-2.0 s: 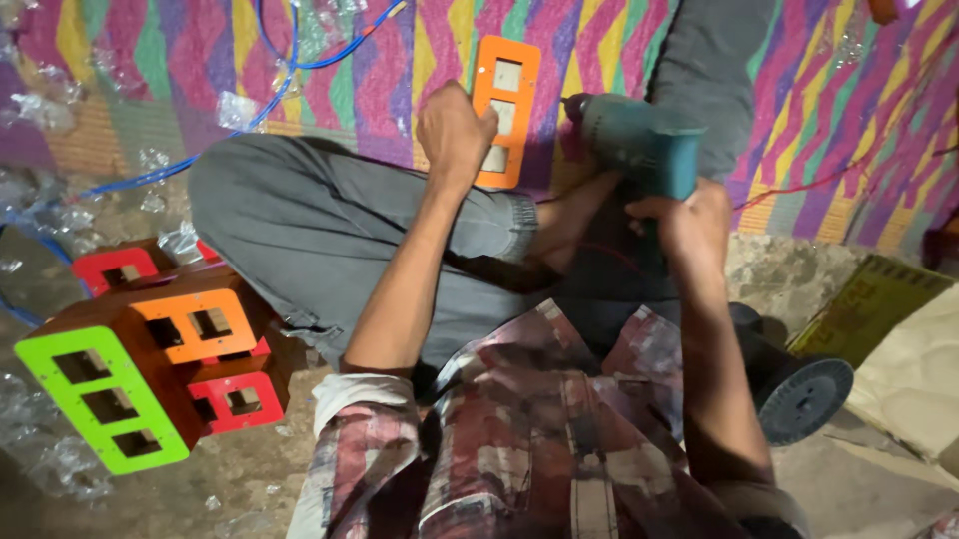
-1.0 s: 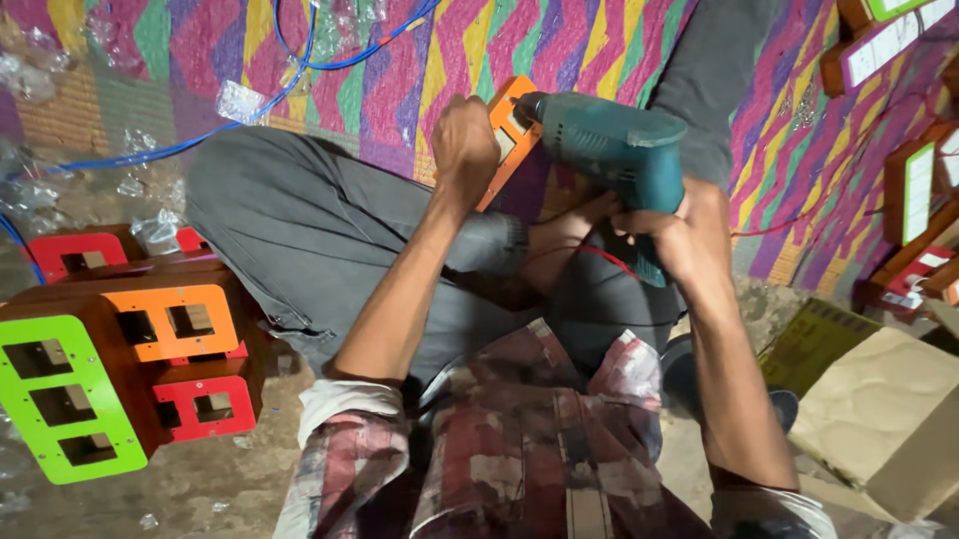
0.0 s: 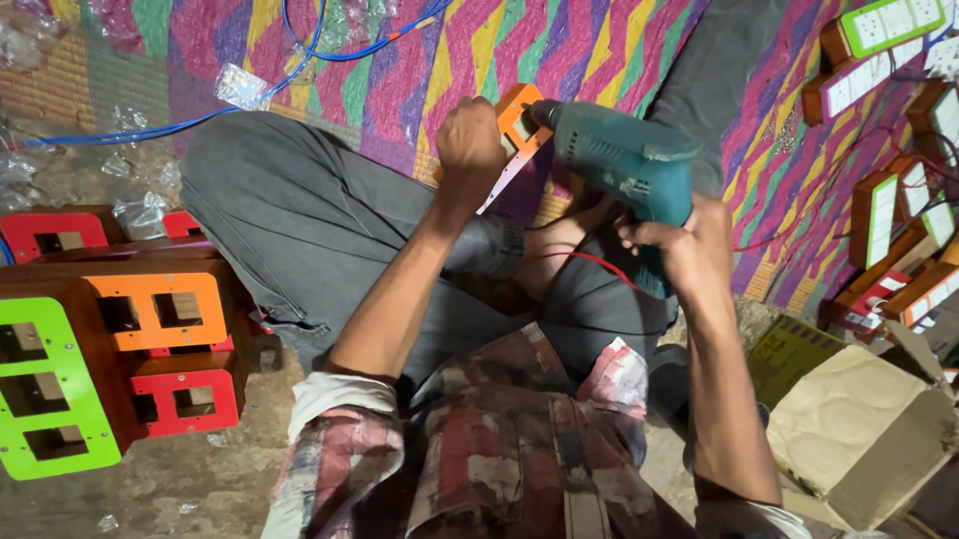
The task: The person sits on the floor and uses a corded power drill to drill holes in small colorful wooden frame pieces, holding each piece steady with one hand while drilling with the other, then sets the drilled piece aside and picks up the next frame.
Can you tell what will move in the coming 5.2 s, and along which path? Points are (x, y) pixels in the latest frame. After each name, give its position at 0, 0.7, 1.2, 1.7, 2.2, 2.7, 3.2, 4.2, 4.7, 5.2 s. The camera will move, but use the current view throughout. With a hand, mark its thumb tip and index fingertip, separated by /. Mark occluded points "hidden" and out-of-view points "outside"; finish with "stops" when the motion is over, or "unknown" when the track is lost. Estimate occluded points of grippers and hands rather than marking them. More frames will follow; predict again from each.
teal corded power drill: (629, 162) (622, 165) (623, 165) (625, 164) (620, 151) (611, 124) (613, 101) (646, 188) (647, 221) (619, 243)
orange three-slot faceplate: (512, 142) (513, 145) (514, 145) (515, 146) (513, 145) (512, 145) (513, 143) (514, 155) (511, 122) (513, 122)
left hand: (487, 131)/(488, 121) (489, 135)/(489, 121) (489, 131)/(491, 121) (493, 138)/(491, 123) (494, 133)/(498, 115) (491, 126)/(493, 102) (493, 122)/(494, 102) (519, 131)/(511, 154) (499, 100)/(501, 127) (516, 114)/(494, 118)
right hand: (645, 233)/(632, 214) (639, 241)/(623, 220) (639, 242)/(625, 223) (641, 240)/(627, 223) (640, 223)/(630, 209) (639, 192)/(647, 183) (644, 160)/(641, 160) (648, 239)/(643, 224) (644, 278)/(638, 270) (618, 303)/(610, 284)

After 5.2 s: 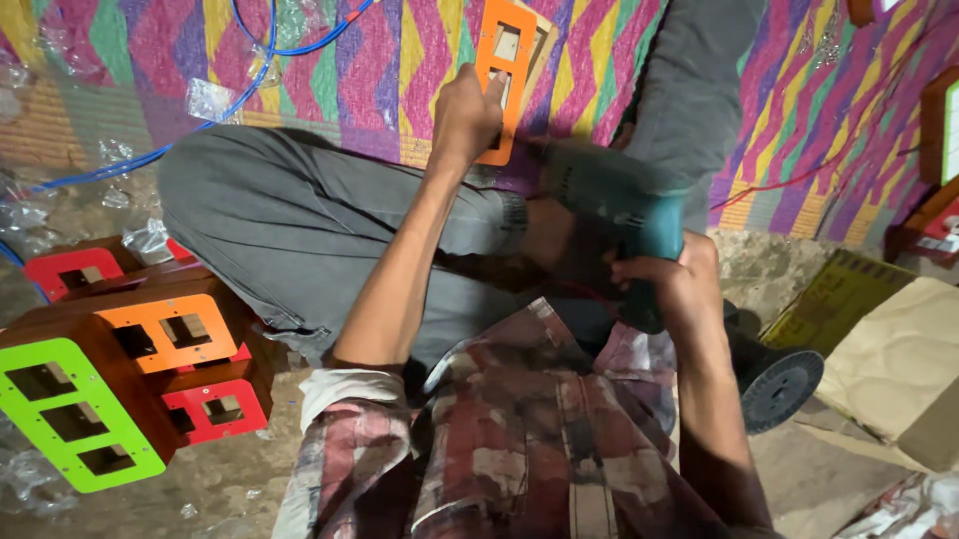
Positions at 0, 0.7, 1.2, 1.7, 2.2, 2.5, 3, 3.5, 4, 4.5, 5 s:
teal corded power drill: (622, 202) (632, 192) (630, 190) (631, 186) (634, 190) (630, 187) (631, 174) (639, 176) (636, 160) (631, 162) (625, 163)
orange three-slot faceplate: (501, 82) (503, 80) (504, 83) (506, 80) (506, 80) (506, 81) (507, 79) (503, 75) (439, 2) outside outside
left hand: (501, 73)/(481, 81) (504, 96)/(483, 87) (503, 96)/(485, 91) (503, 96)/(486, 91) (503, 94)/(488, 91) (503, 95)/(489, 93) (506, 92)/(490, 89) (505, 86)/(486, 85) (461, 26)/(446, 24) (467, 47)/(431, 11) (447, 65)/outside
right hand: (626, 267)/(618, 247) (641, 262)/(626, 239) (639, 260)/(627, 238) (642, 259)/(628, 237) (639, 261)/(627, 237) (644, 263)/(629, 242) (659, 243)/(651, 234) (665, 247)/(641, 227) (635, 220)/(649, 218) (626, 225)/(638, 220) (620, 222)/(633, 222)

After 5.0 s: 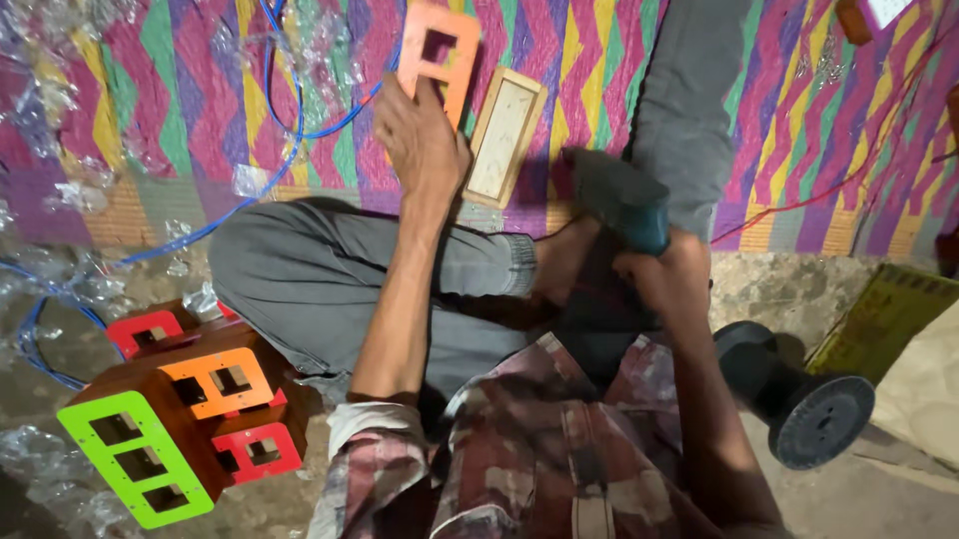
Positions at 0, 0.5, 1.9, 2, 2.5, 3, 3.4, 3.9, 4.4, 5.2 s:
teal corded power drill: (623, 202) (620, 201) (619, 178) (621, 178) (626, 179) (625, 179) (621, 178) (613, 183) (624, 178) (609, 184)
orange three-slot faceplate: (435, 72) (422, 89) (469, 125) (467, 122) (441, 113) (486, 115) (412, 113) (385, 80) (388, 97) (397, 81)
shallow wooden base box: (503, 138) (503, 138) (506, 139) (506, 139) (476, 106) (496, 109) stops
left hand: (451, 129)/(418, 75) (452, 142)/(407, 87) (470, 166)/(444, 135) (471, 162)/(444, 134) (459, 114)/(471, 108) (492, 152)/(459, 115) (431, 119)/(443, 121) (416, 130)/(337, 79) (417, 143)/(349, 84) (423, 125)/(361, 70)
right hand: (623, 258)/(638, 256) (621, 257)/(637, 254) (628, 230)/(650, 228) (630, 230)/(650, 228) (635, 230)/(646, 228) (636, 232)/(643, 226) (629, 229)/(649, 224) (620, 229)/(650, 216) (634, 230)/(649, 226) (612, 232)/(640, 221)

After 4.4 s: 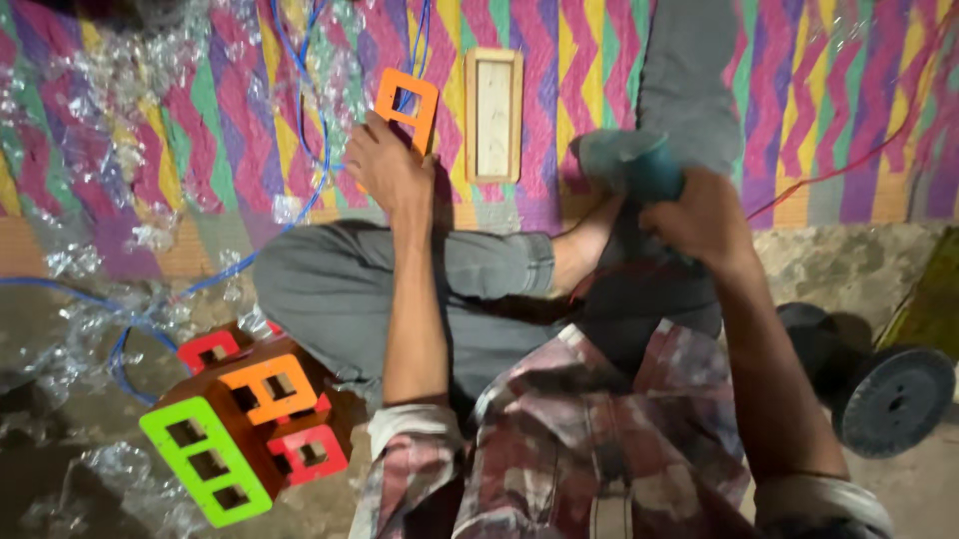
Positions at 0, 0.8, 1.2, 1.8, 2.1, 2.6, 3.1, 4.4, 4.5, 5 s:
teal corded power drill: (632, 165) (618, 173) (621, 170) (622, 170) (621, 171) (618, 171) (616, 173) (606, 194) (601, 199) (605, 192)
orange three-slot faceplate: (402, 120) (407, 104) (398, 103) (483, 122) (486, 117) (493, 112) (474, 114) hidden hidden hidden
left hand: (432, 158)/(365, 112) (435, 141)/(373, 98) (406, 101)/(423, 87) (493, 138)/(471, 122) (483, 142)/(464, 123) (530, 156)/(468, 117) (509, 144)/(461, 128) (422, 242)/(406, 240) (435, 242)/(418, 240) (446, 239)/(428, 234)
right hand: (648, 215)/(664, 209) (626, 219)/(655, 206) (634, 220)/(660, 202) (637, 219)/(657, 213) (636, 222)/(662, 211) (630, 216)/(652, 213) (632, 217)/(643, 208) (608, 241)/(627, 228) (600, 249)/(626, 232) (619, 242)/(627, 230)

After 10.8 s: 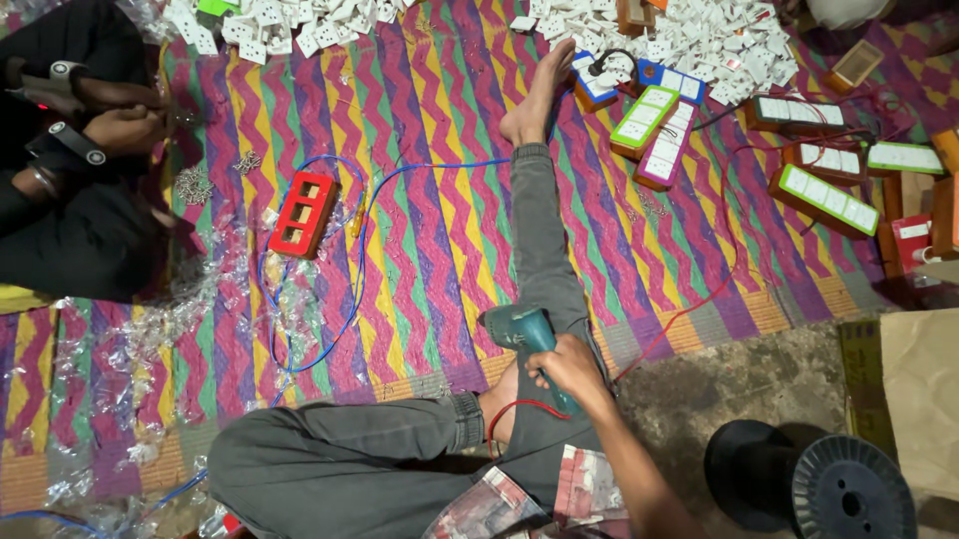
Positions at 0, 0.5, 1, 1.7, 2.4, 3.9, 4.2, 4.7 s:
teal corded power drill: (524, 334) (525, 332) (525, 334) (529, 337) (523, 337) (513, 351) (523, 340) (521, 349)
green-faced three-slot wooden frame: hidden hidden (240, 448) (431, 345) (440, 350) stops
right hand: (534, 364)/(533, 368) (533, 363)/(533, 369) (533, 364)/(533, 371) (539, 368)/(540, 372) (534, 371)/(532, 367) (542, 394)/(536, 386) (557, 374)/(553, 364) (554, 374)/(553, 352)

